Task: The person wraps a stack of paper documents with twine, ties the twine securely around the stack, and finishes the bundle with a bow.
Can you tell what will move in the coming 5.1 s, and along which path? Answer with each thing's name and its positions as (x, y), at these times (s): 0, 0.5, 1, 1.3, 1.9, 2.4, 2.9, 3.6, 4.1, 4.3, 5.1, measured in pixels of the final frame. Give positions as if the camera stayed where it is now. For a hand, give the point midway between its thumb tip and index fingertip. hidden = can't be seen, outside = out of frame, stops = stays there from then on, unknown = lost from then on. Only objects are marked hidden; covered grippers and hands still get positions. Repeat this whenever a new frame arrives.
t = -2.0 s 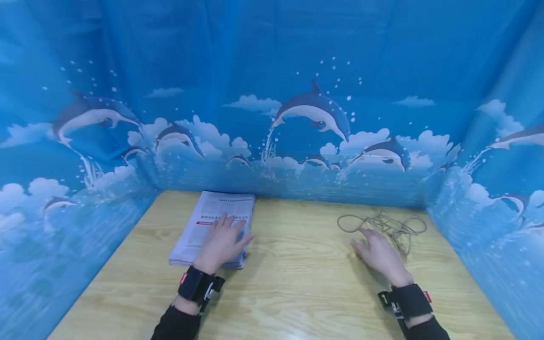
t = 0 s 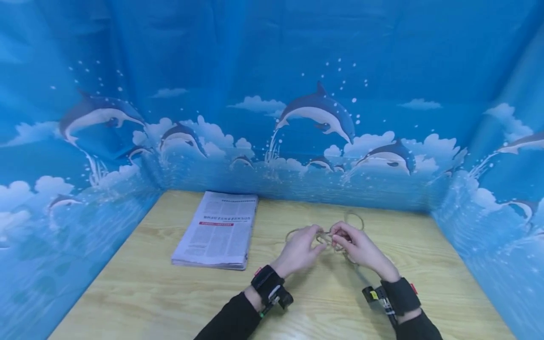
tan twine: (328, 239) (322, 255) (303, 270) (304, 268) (307, 268) (313, 277) (307, 281) (304, 262) (291, 235) (287, 233) (278, 252)
left hand: (322, 239) (298, 245) (275, 238) (288, 243) (287, 245) (281, 260) (280, 267) (262, 250) (228, 229) (204, 216) (158, 231)
right hand: (331, 236) (369, 224) (378, 231) (337, 236) (333, 227) (364, 240) (323, 285) (336, 256) (357, 237) (364, 241) (359, 247)

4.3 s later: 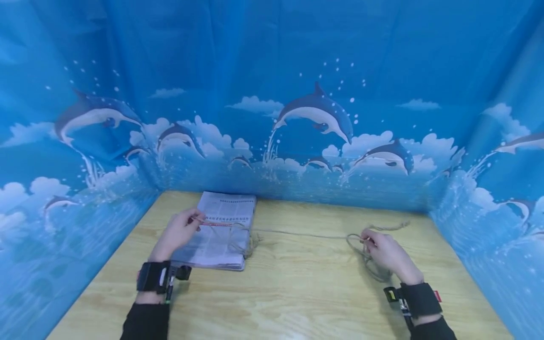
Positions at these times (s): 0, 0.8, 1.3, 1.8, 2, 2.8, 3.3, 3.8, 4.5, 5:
tan twine: (285, 233) (276, 252) (277, 243) (278, 249) (278, 260) (274, 253) (279, 249) (284, 265) (288, 274) (288, 272)
left hand: (201, 217) (155, 232) (222, 233) (237, 257) (224, 260) (163, 239) (221, 250) (212, 265) (187, 271) (178, 268)
right hand: (362, 241) (357, 247) (347, 248) (352, 256) (351, 258) (360, 265) (356, 270) (387, 276) (402, 279) (399, 274)

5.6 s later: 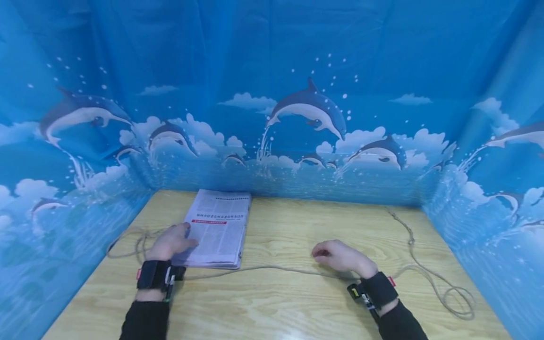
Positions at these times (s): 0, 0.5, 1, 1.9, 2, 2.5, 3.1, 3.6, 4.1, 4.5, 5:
stack of newspapers: (211, 227) (211, 227) (216, 227) (218, 228) (218, 228) (223, 226) (239, 220) (259, 228) (276, 237) (280, 243) (280, 242)
left hand: (190, 233) (189, 237) (194, 242) (194, 242) (194, 241) (197, 227) (216, 217) (238, 225) (250, 244) (256, 250) (252, 251)
right hand: (312, 257) (267, 263) (248, 260) (245, 262) (243, 262) (249, 260) (260, 229) (275, 229) (293, 237) (299, 238) (304, 237)

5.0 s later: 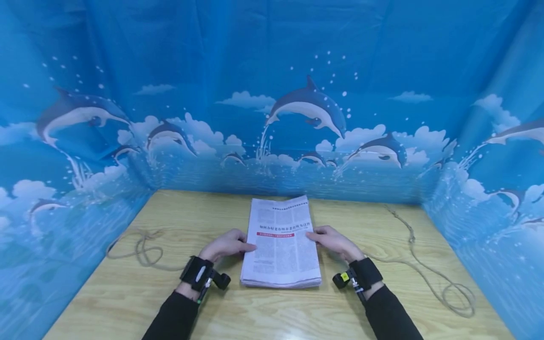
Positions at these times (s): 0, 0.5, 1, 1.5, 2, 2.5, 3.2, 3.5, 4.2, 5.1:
tan twine: (374, 259) (374, 259) (319, 244) (319, 244) (318, 243) (319, 242) (319, 242) (322, 245) (320, 232) (292, 219)
left hand: (252, 250) (243, 249) (246, 246) (245, 250) (246, 242) (241, 242) (244, 243) (235, 244) (251, 215) (265, 213)
right hand: (304, 236) (313, 242) (315, 245) (316, 244) (315, 243) (315, 241) (315, 241) (324, 242) (321, 211) (284, 214)

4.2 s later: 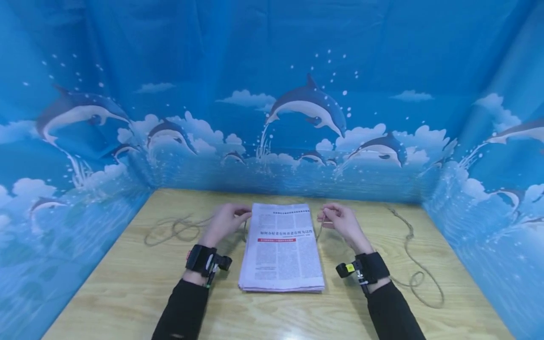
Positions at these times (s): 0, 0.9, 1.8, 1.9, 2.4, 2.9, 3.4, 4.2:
tan twine: (320, 231) (292, 219) (278, 213) (277, 212) (271, 220) (271, 219) (273, 214) (262, 224)
left hand: (251, 214) (265, 212) (276, 208) (276, 207) (270, 207) (265, 226) (271, 215) (252, 205)
right hand: (321, 210) (284, 213) (269, 216) (270, 215) (277, 210) (276, 210) (278, 213) (281, 210)

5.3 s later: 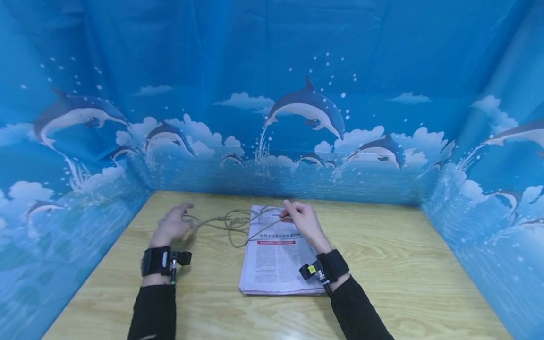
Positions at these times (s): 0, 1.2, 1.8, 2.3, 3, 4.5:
tan twine: (246, 222) (278, 222) (282, 229) (281, 232) (282, 233) (286, 241)
left hand: (191, 211) (262, 227) (256, 226) (249, 231) (256, 229) (252, 241)
right hand: (283, 210) (321, 195) (376, 190) (376, 205) (311, 233) (324, 247)

